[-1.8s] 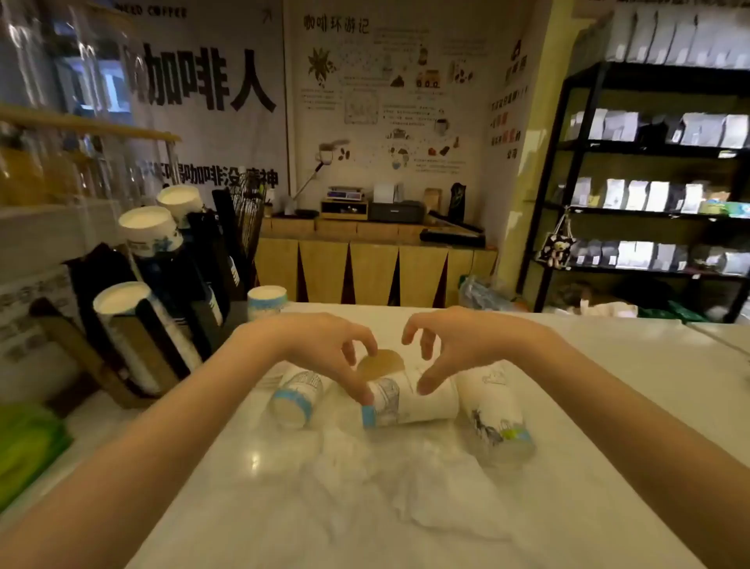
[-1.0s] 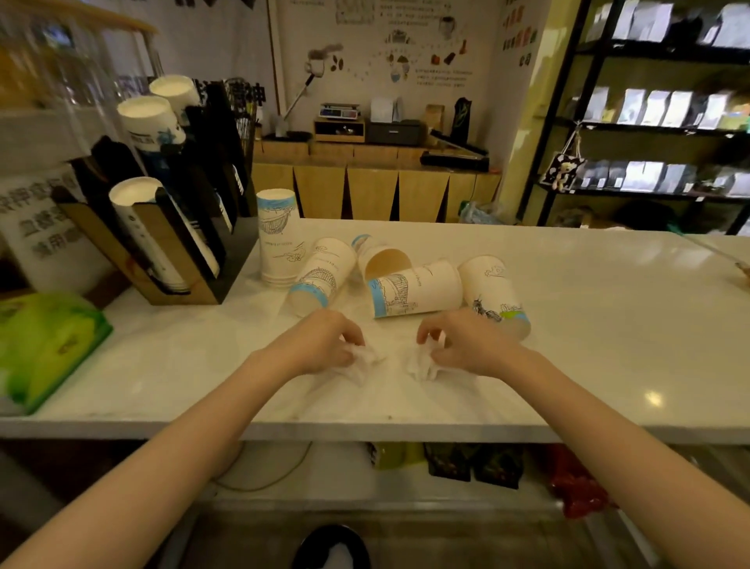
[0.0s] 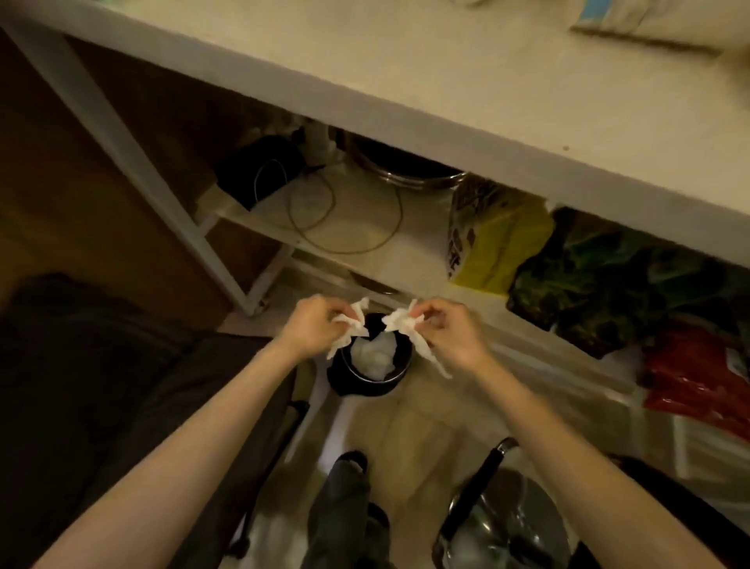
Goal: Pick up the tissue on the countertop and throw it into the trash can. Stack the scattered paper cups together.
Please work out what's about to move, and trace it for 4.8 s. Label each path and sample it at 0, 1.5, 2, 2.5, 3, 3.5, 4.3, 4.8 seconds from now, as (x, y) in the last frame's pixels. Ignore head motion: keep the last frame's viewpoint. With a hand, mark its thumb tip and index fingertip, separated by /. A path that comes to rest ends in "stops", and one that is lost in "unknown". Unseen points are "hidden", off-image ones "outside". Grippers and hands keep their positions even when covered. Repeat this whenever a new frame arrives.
white paper cup with blue base band: (656, 21) (656, 21) (656, 21) (656, 21) (656, 21) (662, 13) (641, 19) outside
left hand: (346, 322)/(359, 319) (380, 331)/(377, 303) (460, 201)/(457, 164) outside outside outside outside outside
right hand: (417, 330)/(408, 321) (388, 327)/(390, 313) (449, 236)/(458, 189) outside outside/(632, 47) outside/(654, 26) (727, 3)/outside outside

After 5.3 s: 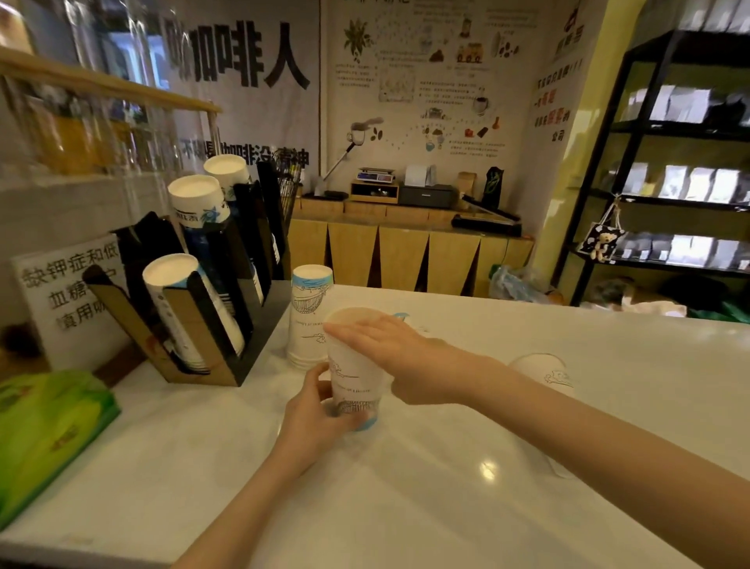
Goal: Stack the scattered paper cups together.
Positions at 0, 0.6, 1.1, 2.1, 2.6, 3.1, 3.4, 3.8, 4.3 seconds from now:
white paper cup with blue base band: (355, 381) (437, 364) (446, 394) (377, 385) stops
white paper cup with line drawings: (405, 321) (405, 321) (405, 321) (405, 321) (418, 329) (472, 320) (429, 252) (368, 305) (366, 337)
white paper cup with green and blue band: (546, 385) (546, 385) (546, 385) (546, 385) (552, 412) (551, 380) (521, 330) (511, 222) (396, 267)
left hand: (372, 413)/(336, 360) (455, 370)/(422, 294) (436, 422)/(426, 365) (422, 384)/(362, 323) (441, 347)/(439, 327) (448, 283)/(453, 275) (401, 212)/(404, 185) (338, 271)/(351, 258) (334, 304)/(349, 303)
right hand: (393, 379)/(324, 321) (507, 341)/(518, 307) (497, 349)/(497, 320) (538, 358)/(557, 329) (527, 390)/(572, 378) (528, 367)/(549, 354) (500, 324)/(517, 299) (480, 233)/(502, 195) (381, 293)/(404, 239)

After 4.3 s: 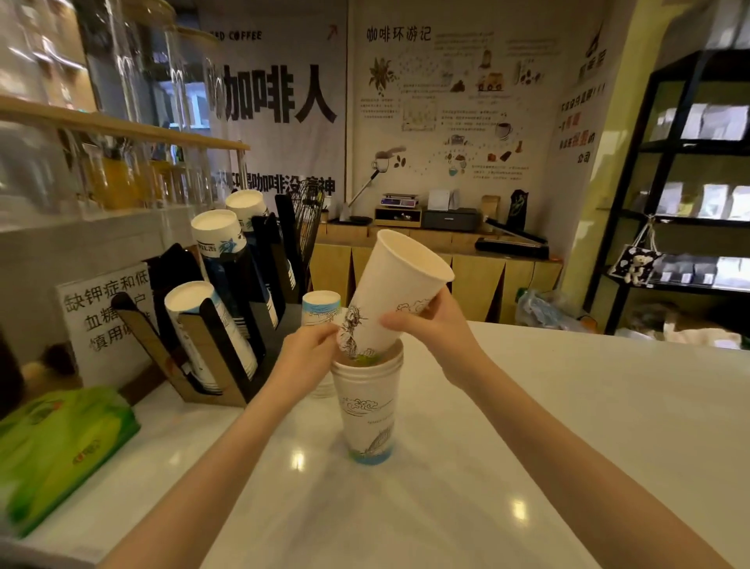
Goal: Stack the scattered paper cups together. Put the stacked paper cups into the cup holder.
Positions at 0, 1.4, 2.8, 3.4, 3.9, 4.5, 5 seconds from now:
white paper cup with blue base band: (368, 415) (386, 305) (321, 319) (321, 322) (304, 248) (154, 146) (154, 200)
stack of white and blue paper cups: (321, 323) (321, 323) hidden (326, 381) (304, 323) (168, 254) (170, 290)
left hand: (337, 331)/(352, 330) (341, 291)/(330, 251) (337, 355)/(302, 333) (339, 368)/(309, 339) (324, 305)/(296, 273) (179, 214)/(156, 187) (181, 265)/(161, 229)
right hand: (377, 321)/(402, 269) (399, 333)/(410, 295) (307, 308)/(323, 277) (322, 349)/(329, 341) (323, 277)/(317, 282) (183, 192)/(193, 196) (171, 235)/(185, 225)

